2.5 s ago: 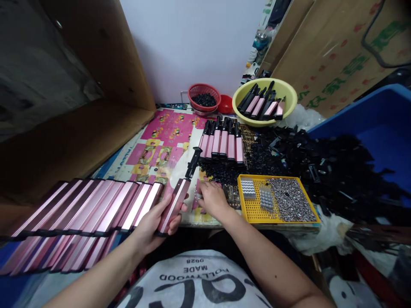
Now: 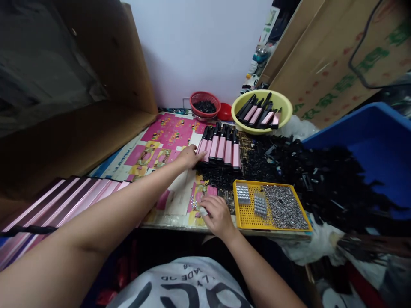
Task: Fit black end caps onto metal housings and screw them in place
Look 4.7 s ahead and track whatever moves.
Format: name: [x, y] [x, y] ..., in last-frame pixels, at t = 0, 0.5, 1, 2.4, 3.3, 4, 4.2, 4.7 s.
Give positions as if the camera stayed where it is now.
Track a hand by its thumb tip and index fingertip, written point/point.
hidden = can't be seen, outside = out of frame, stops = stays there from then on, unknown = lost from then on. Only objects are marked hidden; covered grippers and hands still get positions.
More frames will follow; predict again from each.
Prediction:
pink metal housing with black insert: [201, 147] [187, 164] [173, 199] [189, 228] hidden [144, 209] stops
pink metal housing with black insert: hidden hidden [199, 151] [199, 151] [209, 143] [170, 205] [169, 207] [177, 213]
left hand: [208, 152]/[200, 153] [184, 167]/[189, 173] [173, 204]/[177, 196] [185, 224]/[183, 227] [207, 145]/[205, 152] [169, 202]/[177, 212] [168, 203]/[177, 213] [175, 206]/[184, 224]
right hand: [202, 213]/[198, 206] [202, 201]/[195, 196] [194, 194]/[192, 193] [218, 190]/[194, 190] [205, 202]/[201, 198] [194, 203]/[190, 198] [193, 202]/[187, 198] [199, 185]/[205, 177]

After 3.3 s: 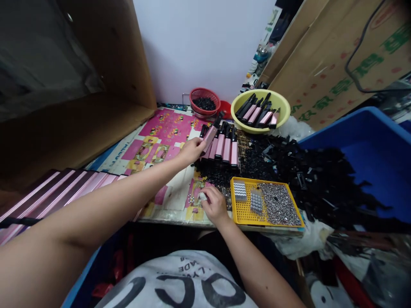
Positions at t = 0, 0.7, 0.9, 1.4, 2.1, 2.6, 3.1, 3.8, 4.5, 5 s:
pink metal housing with black insert: [208, 139] [168, 199] [168, 201] [175, 207] [178, 214] [183, 223] hidden hidden hidden hidden
pink metal housing with black insert: hidden hidden hidden hidden hidden hidden [198, 147] [189, 147] [180, 205] [185, 210]
left hand: [206, 142]/[204, 148] [167, 196]/[175, 206] [166, 198]/[175, 207] [173, 200]/[182, 217] [178, 224]/[185, 204] [180, 229]/[187, 213] unknown
right hand: [203, 197]/[198, 194] [191, 199]/[188, 194] [190, 198]/[185, 193] [197, 180]/[203, 172] [236, 174]/[222, 164] [208, 185]/[194, 185] [202, 197]/[196, 193] [197, 201]/[189, 193] [204, 178]/[210, 169] [208, 182]/[215, 176]

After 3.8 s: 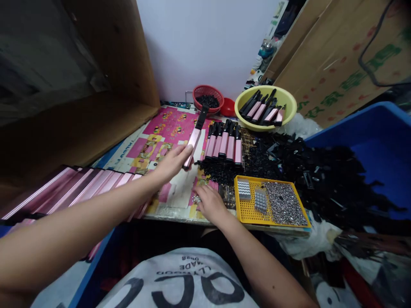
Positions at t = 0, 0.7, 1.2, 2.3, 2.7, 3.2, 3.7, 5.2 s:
pink metal housing with black insert: [193, 145] [184, 203] [189, 208] [200, 218] [97, 182] hidden hidden hidden
pink metal housing with black insert: hidden hidden hidden hidden [203, 147] [206, 144] [193, 145] [189, 209]
left hand: [193, 148]/[194, 158] [181, 197]/[192, 216] [184, 200]/[198, 223] [201, 227]/[211, 207] [109, 191]/[98, 191] [208, 150]/[200, 146] [193, 145]/[195, 152] [188, 210]/[194, 197]
right hand: [201, 200]/[192, 191] [208, 177]/[214, 168] [212, 180]/[219, 175] [216, 177]/[187, 182] [220, 180]/[206, 181] [207, 197]/[201, 192] [200, 200]/[191, 192] [238, 171]/[230, 160]

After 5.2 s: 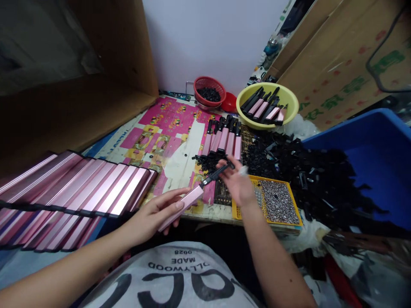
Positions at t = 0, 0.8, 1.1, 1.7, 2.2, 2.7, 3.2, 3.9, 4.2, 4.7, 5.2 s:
pink metal housing with black insert: [185, 204] [75, 174] hidden hidden hidden hidden hidden hidden hidden hidden hidden
pink metal housing with black insert: hidden [206, 142] [206, 142] [207, 130] [172, 195] [180, 200] [185, 201] [193, 213] [118, 179] hidden hidden
pink metal housing with black insert: hidden hidden hidden hidden hidden hidden hidden [206, 142] [206, 142] [206, 140] [195, 136]
left hand: [185, 205]/[190, 192] [94, 178]/[73, 176] [185, 155]/[180, 145] [200, 140]/[202, 146] [170, 192]/[179, 198] [178, 195]/[186, 208] [185, 199]/[192, 209] [197, 223]/[206, 207] [123, 189]/[113, 186] [207, 148]/[201, 147] [195, 136]/[196, 146]
right hand: [238, 167]/[229, 156] [220, 180]/[210, 179] [202, 191]/[197, 188] [201, 192]/[195, 185] [194, 199]/[187, 190] [203, 174]/[208, 167] [205, 178]/[204, 168] [213, 172]/[186, 176] [213, 181]/[198, 181] [200, 194]/[195, 191] [198, 194]/[193, 187]

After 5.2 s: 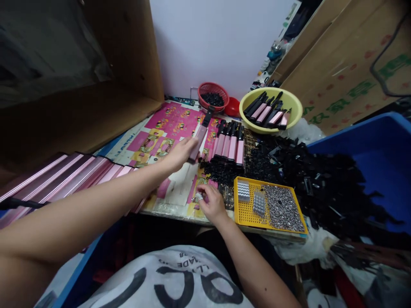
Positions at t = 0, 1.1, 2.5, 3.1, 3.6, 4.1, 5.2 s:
pink metal housing with black insert: [198, 140] [183, 202] [135, 197] [197, 220] hidden hidden hidden
pink metal housing with black insert: hidden hidden hidden [223, 141] [223, 141] [223, 141] [182, 191]
bunch of small silver metal parts: hidden hidden hidden [265, 202] [265, 201] [256, 195] [204, 198]
left hand: [198, 140]/[200, 150] [184, 196]/[190, 205] [140, 192]/[152, 197] [196, 233]/[204, 210] unknown
right hand: [201, 198]/[196, 190] [205, 179]/[212, 174] [189, 156]/[184, 151] [199, 184]/[182, 195] [266, 207]/[261, 197] [253, 197]/[249, 184] [208, 188]/[202, 186]

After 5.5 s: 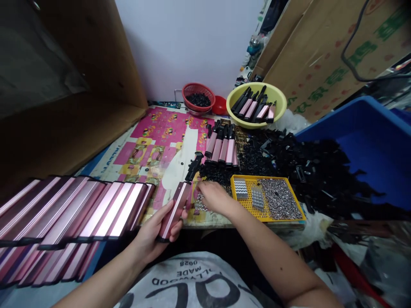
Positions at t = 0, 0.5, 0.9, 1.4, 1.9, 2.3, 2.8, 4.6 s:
pink metal housing with black insert: [175, 209] [183, 214] [187, 217] [198, 228] [212, 224] [165, 208] hidden hidden
bunch of pink housings with black inserts: [222, 146] [222, 146] [222, 146] [222, 146] [222, 146] [222, 146] [222, 146] [161, 145]
left hand: [176, 203]/[184, 211] [182, 208]/[190, 221] [185, 210]/[195, 222] [198, 237]/[205, 210] [218, 232]/[219, 214] [165, 215]/[159, 211] [157, 173]/[151, 163] [149, 143]/[146, 143]
right hand: [203, 195]/[197, 190] [203, 185]/[208, 171] [209, 194]/[205, 175] [228, 167]/[210, 173] [206, 181]/[193, 195] [208, 183]/[201, 182] [251, 157]/[248, 156] [163, 151]/[164, 142]

